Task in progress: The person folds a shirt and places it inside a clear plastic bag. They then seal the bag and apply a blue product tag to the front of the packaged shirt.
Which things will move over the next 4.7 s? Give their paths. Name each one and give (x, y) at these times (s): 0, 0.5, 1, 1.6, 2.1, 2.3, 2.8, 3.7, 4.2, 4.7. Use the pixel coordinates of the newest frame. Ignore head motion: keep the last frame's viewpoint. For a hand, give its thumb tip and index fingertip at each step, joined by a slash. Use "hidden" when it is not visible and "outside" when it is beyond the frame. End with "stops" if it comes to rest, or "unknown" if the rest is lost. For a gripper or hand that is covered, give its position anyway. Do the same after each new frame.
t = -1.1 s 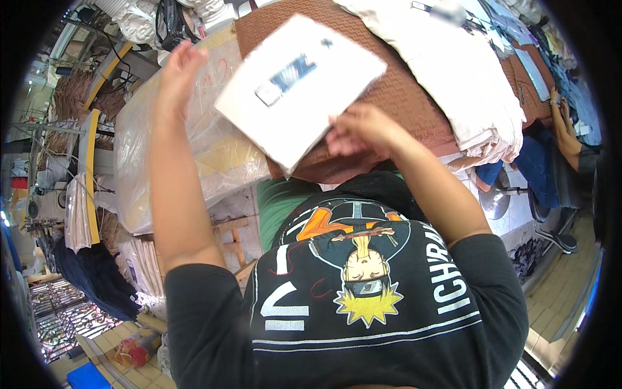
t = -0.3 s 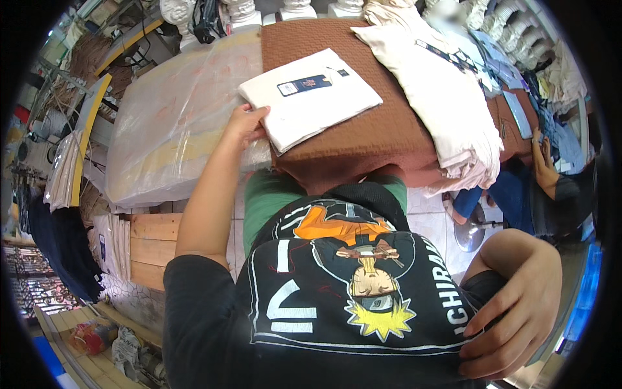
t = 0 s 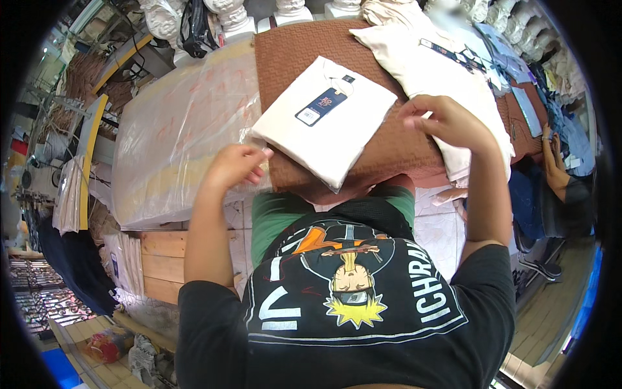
bagged cream shirt with blue tag: (324, 121) (338, 132) (337, 145) (334, 135) (335, 129) (334, 109) (329, 99) (325, 127) stops
left hand: (271, 153)/(261, 153) (285, 130)/(276, 135) (283, 100)/(278, 100) (284, 77)/(276, 72) (298, 125)/(293, 124) (301, 108)/(295, 100) (279, 92)/(286, 92) (270, 85)/(269, 73) (282, 80)/(286, 76) (286, 77)/(287, 75)
right hand: (411, 128)/(409, 124) (378, 101)/(381, 107) (350, 77)/(354, 73) (391, 90)/(390, 85) (371, 120)/(369, 122) (377, 106)/(374, 98) (368, 94)/(362, 87) (370, 117)/(371, 115) stops

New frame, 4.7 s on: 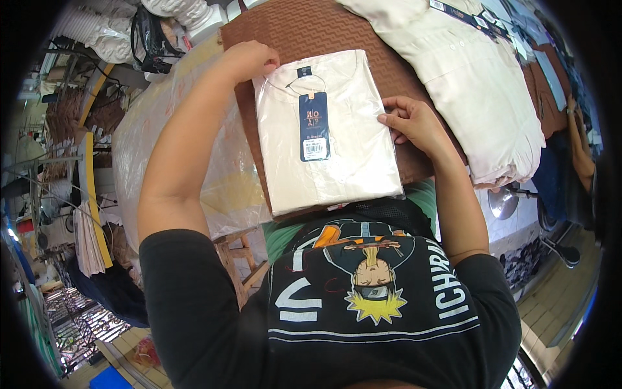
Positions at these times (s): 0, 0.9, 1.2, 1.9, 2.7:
bagged cream shirt with blue tag: (326, 132) (327, 131) (327, 133) (308, 138) (295, 128)
left hand: (272, 70)/(272, 67) (278, 61)/(281, 53) (311, 96)/(307, 76) (260, 170)/(256, 148) (323, 90)/(309, 64)
right hand: (380, 118)/(382, 108) (380, 118)/(381, 108) (380, 117)/(380, 108) (339, 215)/(336, 219) (344, 70)/(335, 73)

